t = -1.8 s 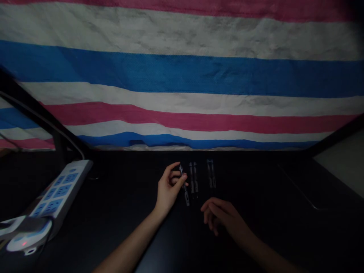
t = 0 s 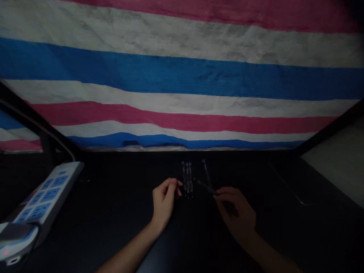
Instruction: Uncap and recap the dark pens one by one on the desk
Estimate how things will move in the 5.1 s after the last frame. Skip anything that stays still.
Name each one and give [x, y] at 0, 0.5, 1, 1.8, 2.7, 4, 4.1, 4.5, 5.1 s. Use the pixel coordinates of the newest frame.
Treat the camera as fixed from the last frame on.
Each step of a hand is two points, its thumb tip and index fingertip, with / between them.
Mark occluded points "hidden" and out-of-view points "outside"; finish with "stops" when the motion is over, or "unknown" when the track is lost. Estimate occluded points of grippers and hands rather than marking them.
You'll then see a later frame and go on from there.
dark gel pen: [207, 187] [188, 200] [186, 204] [183, 209] [181, 205] [182, 203] stops
left hand: [177, 179]/[182, 186] [181, 181]/[186, 192] [181, 185]/[182, 200] [176, 185]/[186, 198] [176, 183]/[170, 204] [172, 180]/[172, 194] [172, 180]/[172, 194] [173, 179]/[173, 193] [172, 178]/[172, 191]
right hand: [217, 198]/[218, 199] [200, 214]/[196, 203] [196, 216]/[195, 231] [200, 213]/[190, 227] [197, 214]/[192, 220] [194, 222]/[194, 226] [195, 217]/[192, 227] [196, 217]/[196, 224] [196, 230]/[198, 224]

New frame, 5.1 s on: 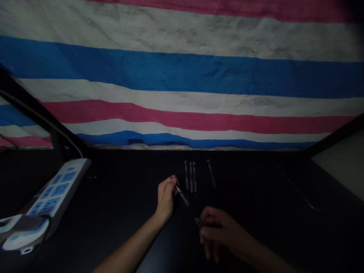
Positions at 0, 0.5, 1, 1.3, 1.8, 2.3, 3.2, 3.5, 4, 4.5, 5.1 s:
dark gel pen: [185, 201] [179, 195] [189, 204] [188, 205] [188, 202] [188, 202] [191, 197] [200, 192] [186, 188] [184, 185] [182, 184]
left hand: [176, 177]/[176, 190] [159, 173]/[164, 182] [177, 185]/[177, 201] [177, 187]/[178, 204] [174, 185]/[176, 201] [173, 183]/[176, 199] [182, 184]/[184, 193] [194, 189]/[187, 188] [186, 178]/[176, 161] [184, 176]/[178, 163] [182, 173]/[177, 161]
right hand: [200, 231]/[202, 224] [203, 232]/[206, 223] [201, 225]/[206, 221] [201, 219]/[203, 222] [200, 216]/[204, 221] [203, 212]/[200, 218] [206, 206]/[203, 213] [204, 207]/[205, 212] [205, 206]/[202, 212] [206, 204]/[203, 211] [205, 202]/[203, 209]

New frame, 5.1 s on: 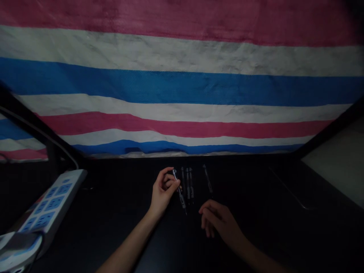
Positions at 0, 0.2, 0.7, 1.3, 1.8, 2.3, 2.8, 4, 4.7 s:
dark gel pen: [208, 179] [208, 179] [208, 178] [217, 189] [193, 222] [190, 223] [189, 221] [188, 217] [188, 217]
left hand: [179, 180]/[174, 168] [178, 179]/[173, 165] [177, 183]/[177, 172] [181, 206]/[181, 194] [186, 224]/[188, 220] [183, 222]/[181, 224] [179, 218]/[178, 219] [178, 215]/[177, 216] [178, 213]/[177, 216]
right hand: [202, 208]/[200, 214] [202, 207]/[200, 214] [218, 202]/[201, 193] [221, 204]/[213, 203] [219, 209]/[218, 209] [213, 217]/[207, 223] [209, 222]/[204, 216] [214, 215]/[210, 214] [215, 216]/[213, 217]

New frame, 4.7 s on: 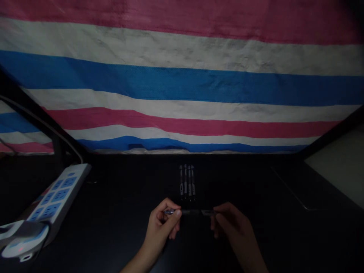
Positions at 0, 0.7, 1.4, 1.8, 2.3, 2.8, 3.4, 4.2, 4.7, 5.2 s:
dark gel pen: [189, 212] [190, 214] [189, 210] [185, 207] [190, 212] [189, 211] [189, 213] [187, 214] [188, 192] [177, 186]
left hand: [180, 208]/[179, 212] [183, 210]/[180, 213] [179, 206]/[177, 210] [174, 202]/[173, 208] [181, 208]/[179, 210] [179, 208]/[179, 209] [179, 209]/[180, 210] [178, 206]/[178, 208] [183, 188]/[183, 178] [179, 172]/[175, 162]
right hand: [217, 212]/[214, 214] [214, 211]/[213, 212] [217, 209]/[217, 211] [227, 206]/[226, 206] [214, 214]/[209, 212] [213, 215]/[208, 207] [213, 215]/[206, 216] [206, 223]/[202, 219] [200, 203]/[198, 212] [207, 178]/[202, 181]

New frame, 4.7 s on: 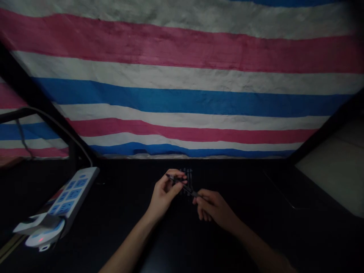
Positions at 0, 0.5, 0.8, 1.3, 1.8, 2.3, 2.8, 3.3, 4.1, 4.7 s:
dark gel pen: [185, 177] [185, 177] [185, 177] [185, 177] [185, 177] [185, 177] [185, 177] [186, 179] [196, 180] [197, 179]
dark gel pen: [180, 183] [180, 183] [180, 183] [180, 183] [180, 183] [180, 183] [180, 183] [184, 182] [193, 183] [194, 181]
dark gel pen: [185, 188] [176, 185] [176, 184] [175, 184] [174, 184] [173, 183] [176, 184] [181, 182] [191, 183] [192, 181]
dark gel pen: [188, 181] [188, 181] [188, 181] [188, 181] [188, 181] [188, 181] [188, 181] [189, 181] [199, 183] [200, 181]
dark gel pen: [192, 181] [192, 181] [192, 181] [192, 181] [192, 181] [192, 181] [192, 181] [192, 182] [202, 183] [202, 181]
left hand: [181, 183]/[181, 176] [178, 173]/[175, 165] [176, 172]/[172, 166] [176, 171]/[172, 167] [175, 171]/[171, 165] [174, 171]/[171, 164] [176, 181]/[177, 169] [184, 201]/[187, 179] [196, 204]/[199, 187] [197, 199]/[199, 185]
right hand: [196, 198]/[194, 206] [203, 179]/[199, 182] [201, 181]/[197, 184] [201, 182]/[197, 186] [201, 183]/[198, 186] [200, 183]/[197, 186] [201, 183]/[198, 186] [199, 186]/[195, 181] [202, 208]/[197, 180] [200, 202]/[197, 185]

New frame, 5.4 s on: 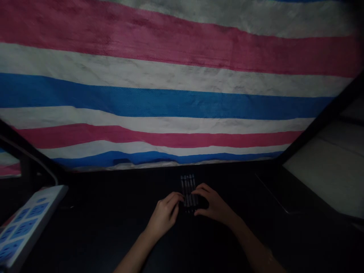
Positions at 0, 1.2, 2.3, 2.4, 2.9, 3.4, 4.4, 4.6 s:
dark gel pen: [184, 193] [179, 194] [178, 206] [179, 208] stops
left hand: [178, 203]/[186, 203] [173, 201]/[185, 200] [180, 198]/[181, 196] [180, 198]/[181, 196] [181, 200]/[181, 198] [180, 197]/[182, 195] stops
right hand: [194, 217]/[191, 195] [205, 189]/[203, 190] [180, 219]/[176, 231] [180, 218]/[177, 232] [177, 228]/[183, 237] [181, 218]/[175, 222] [180, 221]/[177, 228] [181, 221]/[175, 233]

